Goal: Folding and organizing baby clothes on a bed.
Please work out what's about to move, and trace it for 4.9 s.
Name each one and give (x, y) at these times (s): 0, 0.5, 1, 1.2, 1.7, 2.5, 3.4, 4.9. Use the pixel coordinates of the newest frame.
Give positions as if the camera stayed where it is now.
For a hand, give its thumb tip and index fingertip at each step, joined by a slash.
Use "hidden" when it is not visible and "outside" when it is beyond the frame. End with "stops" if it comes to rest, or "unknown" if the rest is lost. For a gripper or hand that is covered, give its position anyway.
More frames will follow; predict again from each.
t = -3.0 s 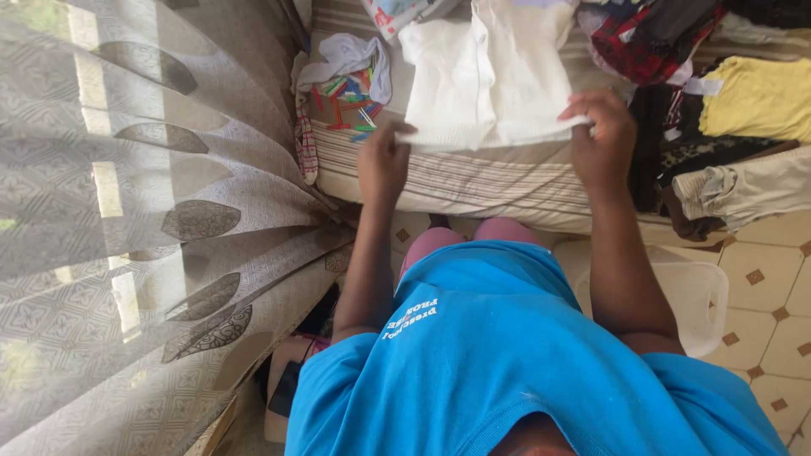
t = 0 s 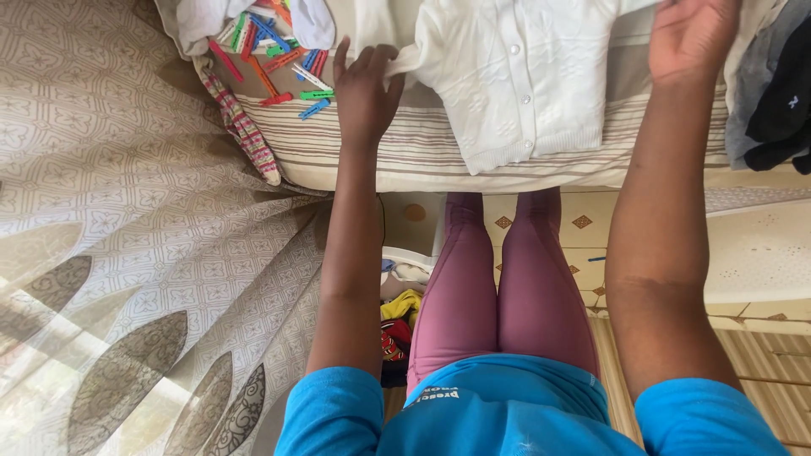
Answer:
white baby cardigan: (517, 70) (521, 69) (523, 60) (517, 66) (500, 73) (506, 76) (490, 75) (499, 63)
left hand: (400, 72)/(394, 59) (361, 121)/(354, 104) (371, 136)/(360, 129) (390, 149)/(380, 142) (392, 149)/(392, 151) (395, 144)/(400, 144) (438, 89)/(437, 72) (481, 63)/(461, 16)

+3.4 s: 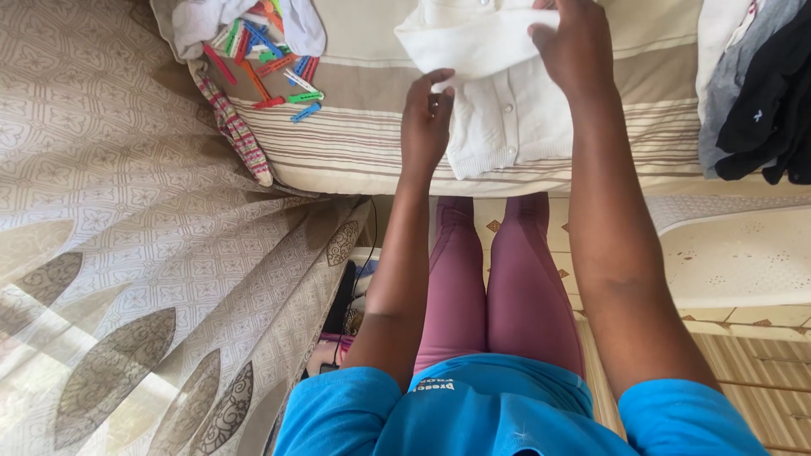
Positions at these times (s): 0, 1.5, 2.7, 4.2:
white baby cardigan: (501, 79) (505, 71) (505, 58) outside
left hand: (449, 91)/(449, 75) (491, 67)/(474, 21) (464, 153)/(471, 152) (479, 31)/outside
right hand: (530, 32)/(539, 8) (500, 52)/outside (568, 127)/(565, 122) (493, 3)/outside

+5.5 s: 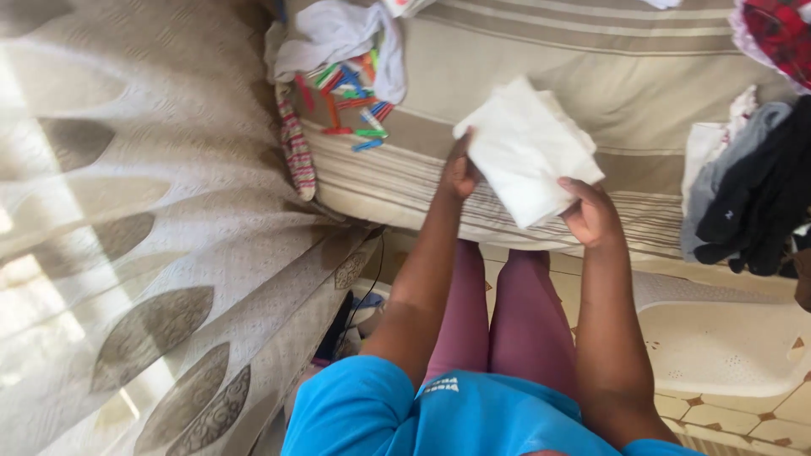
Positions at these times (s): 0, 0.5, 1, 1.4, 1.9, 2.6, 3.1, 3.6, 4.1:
white baby cardigan: (530, 152) outside outside outside stops
pale bluish-white baby tights: (342, 32) (342, 32) (342, 32) (342, 32) (271, 14) (409, 185) (485, 297) (497, 332) (478, 313)
left hand: (471, 129)/(487, 125) (404, 125)/(417, 116) (380, 120)/(388, 117) (347, 39)/(312, 19) (286, 56)/(264, 39) (411, 242)/(398, 213) (410, 245)/(477, 220) (402, 326)/(400, 322) (359, 279)/(385, 284)
right hand: (563, 183)/(558, 155) outside unknown

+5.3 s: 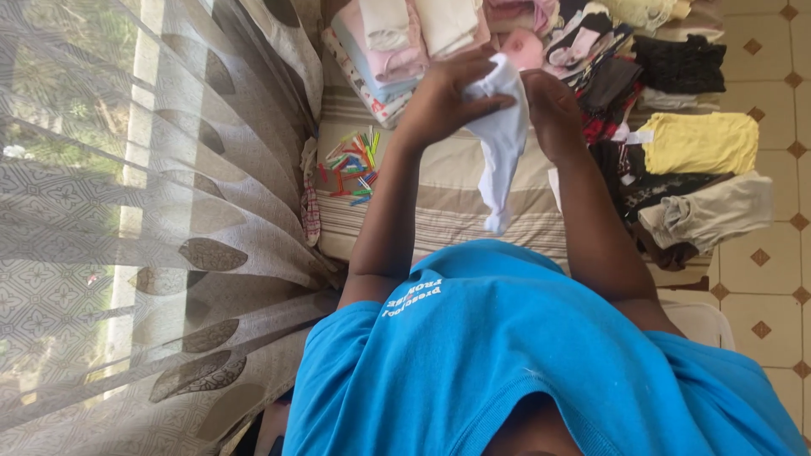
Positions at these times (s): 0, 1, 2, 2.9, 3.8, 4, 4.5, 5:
pale bluish-white baby tights: (502, 127) (443, 111) (481, 186) (593, 197) (640, 189) (653, 199) stops
white baby tights with pink plaid feet: (309, 193) (309, 193) (309, 193) (309, 193) (309, 193) (349, 234) (361, 235) (423, 240)
left hand: (507, 115)/(500, 80) (411, 63)/(408, 56) (481, 207)/(496, 188) (472, 199)/(470, 187) (343, 232)/(329, 228) (337, 239)/(318, 231) (339, 233)/(333, 231) (435, 246)/(428, 240)
right hand: (533, 90)/(510, 82) (517, 174)/(512, 176) (503, 175)/(486, 178) (608, 199)/(610, 203) (622, 211)/(651, 193) (582, 219)/(600, 198) (498, 233)/(499, 226) (426, 221)/(420, 235)

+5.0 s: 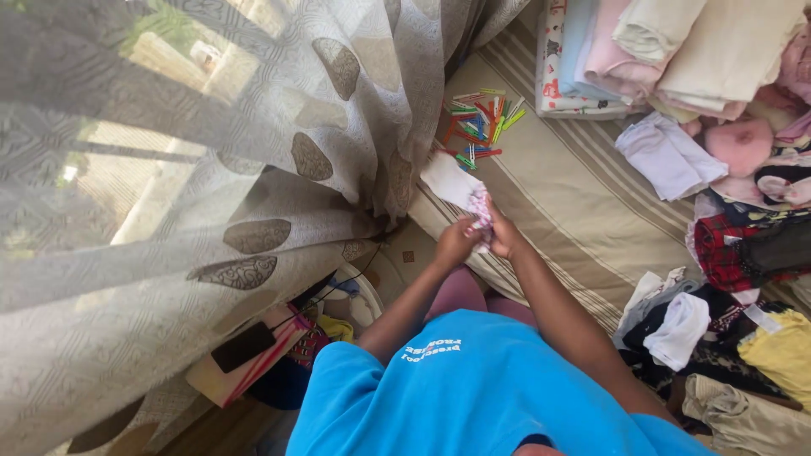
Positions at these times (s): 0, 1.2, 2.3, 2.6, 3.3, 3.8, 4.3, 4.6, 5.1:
white baby tights with pink plaid feet: (461, 193) (733, 268) outside outside (795, 284) (794, 292) (804, 266) (800, 272) outside
left hand: (480, 232)/(477, 220) (720, 252)/(721, 242) outside (765, 293)/(805, 234) (767, 250)/(784, 253) (769, 283)/(803, 217) (797, 266)/(810, 232) (800, 271)/(809, 227) (751, 254)/(768, 202)
right hand: (489, 200)/(472, 205) (746, 286)/(757, 261) outside outside outside outside (804, 282)/outside (759, 298)/outside outside

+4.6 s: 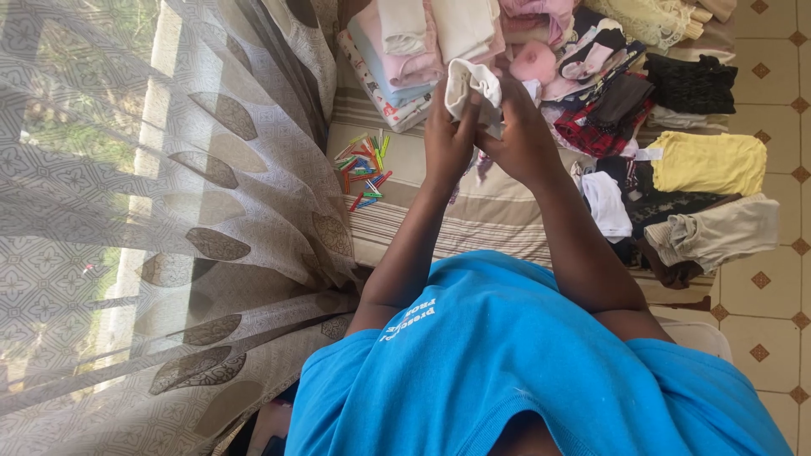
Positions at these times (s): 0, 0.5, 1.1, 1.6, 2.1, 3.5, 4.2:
white baby tights with pink plaid feet: (474, 95) (498, 78) (496, 85) (465, 111) (456, 110) (461, 118) (479, 107)
left hand: (475, 95)/(464, 75) (482, 111)/(462, 83) (496, 128)/(497, 119) (460, 102)/(468, 94) (437, 101)/(453, 98) (447, 108)/(466, 109) (455, 109)/(457, 101)
right hand: (474, 122)/(491, 71) (497, 78)/(502, 53) (512, 69)/(515, 37) (480, 118)/(480, 123) (496, 114)/(499, 127) (521, 92)/(496, 107) (516, 63)/(520, 70)

